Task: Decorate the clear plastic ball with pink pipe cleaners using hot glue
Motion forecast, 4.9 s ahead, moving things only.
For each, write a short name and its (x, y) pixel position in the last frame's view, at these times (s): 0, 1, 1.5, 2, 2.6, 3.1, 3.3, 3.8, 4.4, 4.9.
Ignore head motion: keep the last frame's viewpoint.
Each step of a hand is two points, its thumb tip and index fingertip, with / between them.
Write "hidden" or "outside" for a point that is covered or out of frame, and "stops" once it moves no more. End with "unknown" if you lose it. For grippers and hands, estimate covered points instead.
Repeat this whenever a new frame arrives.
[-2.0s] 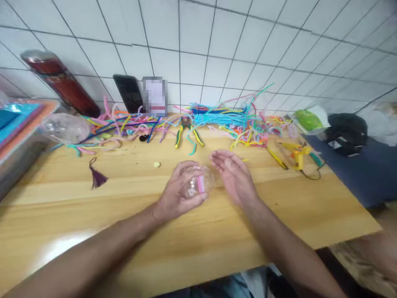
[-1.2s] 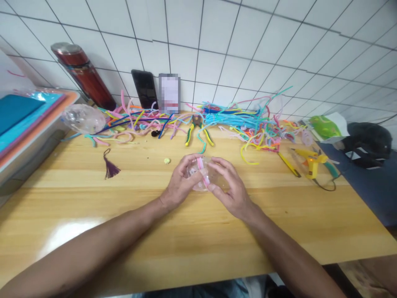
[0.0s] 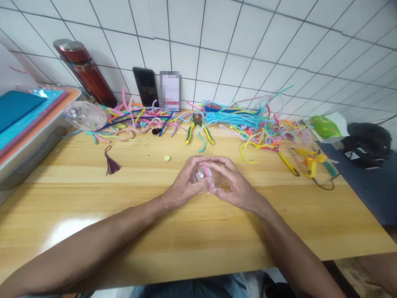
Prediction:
clear plastic ball with pink pipe cleaners: (206, 176) (204, 175) (202, 169) (198, 171) (198, 168) (201, 172) (202, 173) (208, 174) (206, 168) (201, 160)
yellow hot glue gun: (312, 161) (312, 161) (312, 161) (312, 161) (312, 161) (312, 161) (312, 159) (312, 155) (261, 199) (245, 177)
left hand: (213, 179)/(210, 163) (207, 170)/(204, 158) (197, 154)/(198, 154) (202, 165)/(198, 155) (208, 174)/(197, 154) (209, 179)/(202, 156) (209, 180)/(204, 157) (212, 181)/(210, 161) (211, 179)/(208, 156) (210, 169)/(200, 148)
right hand: (211, 188)/(202, 166) (208, 185)/(203, 160) (209, 188)/(207, 157) (199, 190)/(203, 156) (204, 185)/(203, 157) (315, 169)/(321, 169) (310, 165)/(318, 165) (304, 154)/(308, 155) (258, 204)/(253, 193) (244, 182)/(241, 174)

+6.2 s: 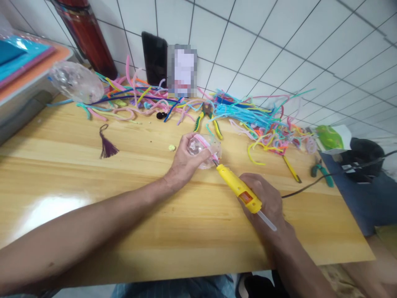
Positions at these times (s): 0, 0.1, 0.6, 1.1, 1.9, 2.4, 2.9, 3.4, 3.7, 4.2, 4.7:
yellow hot glue gun: (239, 188) (240, 188) (239, 187) (240, 188) (241, 188) (240, 188) (252, 190) (251, 186) (251, 188) (250, 186) (248, 185)
left hand: (213, 150)/(199, 136) (213, 150)/(199, 136) (214, 150)/(199, 137) (214, 150)/(199, 136) (214, 150)/(200, 137) (214, 150)/(200, 136) (208, 137)/(198, 135) (204, 125)/(210, 131) stops

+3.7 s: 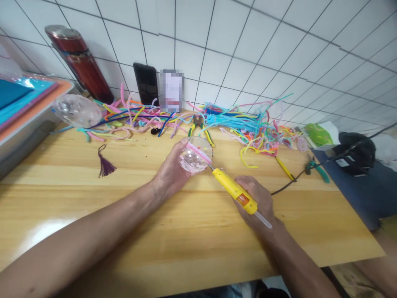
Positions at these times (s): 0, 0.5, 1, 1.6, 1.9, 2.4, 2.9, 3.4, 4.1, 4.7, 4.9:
clear plastic ball with pink pipe cleaners: (197, 154) (197, 155) (196, 155) (196, 155) (196, 155) (195, 155) (201, 163) stops
yellow hot glue gun: (235, 191) (234, 190) (233, 189) (233, 189) (234, 190) (265, 165) (307, 162) (305, 162) (308, 167) stops
left hand: (191, 137)/(199, 141) (189, 138)/(200, 141) (190, 137)/(200, 141) (190, 138)/(201, 141) (191, 138)/(200, 141) (190, 137)/(200, 140) (199, 147)/(207, 150) (200, 147)/(208, 150) (197, 146)/(206, 150) (198, 148)/(205, 150) (198, 149)/(204, 151)
right hand: (236, 188)/(231, 185) (235, 189)/(230, 185) (234, 189)/(230, 185) (233, 189)/(230, 185) (233, 189)/(230, 185) (251, 172)/(249, 169) (300, 158)/(304, 159) (297, 167)/(305, 172) (197, 176)/(212, 150) (196, 177)/(213, 152) (196, 177)/(213, 153)

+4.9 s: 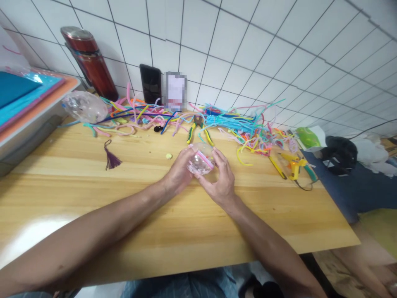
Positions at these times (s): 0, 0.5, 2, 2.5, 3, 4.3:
left hand: (200, 145)/(204, 148) (201, 152)/(194, 146) (210, 169)/(197, 148) (211, 174)/(201, 150) (211, 175)/(202, 151) (210, 176)/(205, 153)

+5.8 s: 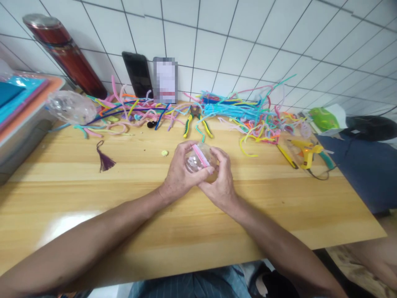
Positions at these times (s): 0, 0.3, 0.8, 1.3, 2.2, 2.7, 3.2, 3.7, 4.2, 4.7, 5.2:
left hand: (210, 168)/(197, 144) (210, 171)/(199, 145) (202, 162)/(200, 146) (199, 158)/(198, 147) (208, 167)/(192, 140) (210, 167)/(198, 145) (209, 167)/(194, 140) (207, 162)/(194, 142) (222, 180)/(219, 161) (202, 155)/(199, 163) (199, 152)/(196, 158)
right hand: (197, 173)/(211, 149) (198, 174)/(210, 148) (195, 174)/(210, 149) (194, 174)/(209, 150) (198, 174)/(210, 148) (198, 173)/(212, 148) (199, 173)/(213, 148) (198, 173)/(212, 147) (192, 173)/(197, 156) (195, 173)/(205, 149) (195, 174)/(206, 149)

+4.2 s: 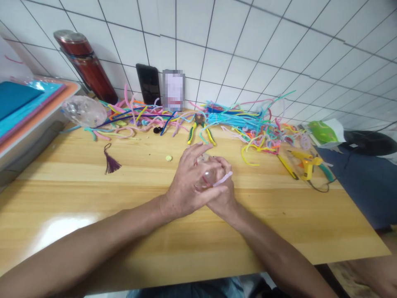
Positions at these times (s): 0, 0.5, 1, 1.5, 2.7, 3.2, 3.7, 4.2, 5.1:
clear plastic ball with pink pipe cleaners: (208, 173) (206, 172) (204, 172) (206, 170) (197, 159) (198, 160) stops
left hand: (225, 187)/(222, 168) (206, 162)/(204, 170) (204, 159)/(201, 164) (205, 160)/(196, 145) (190, 140)/(202, 147) (194, 142)/(203, 149) (198, 148)/(197, 148) (205, 158)/(195, 147) (200, 159)/(198, 149)
right hand: (194, 179)/(200, 162) (198, 179)/(209, 156) (197, 180)/(210, 156) (201, 178)/(213, 155) (210, 175)/(216, 164) (206, 176)/(208, 167) (207, 176)/(205, 164) (210, 174)/(206, 169) (211, 174)/(205, 167)

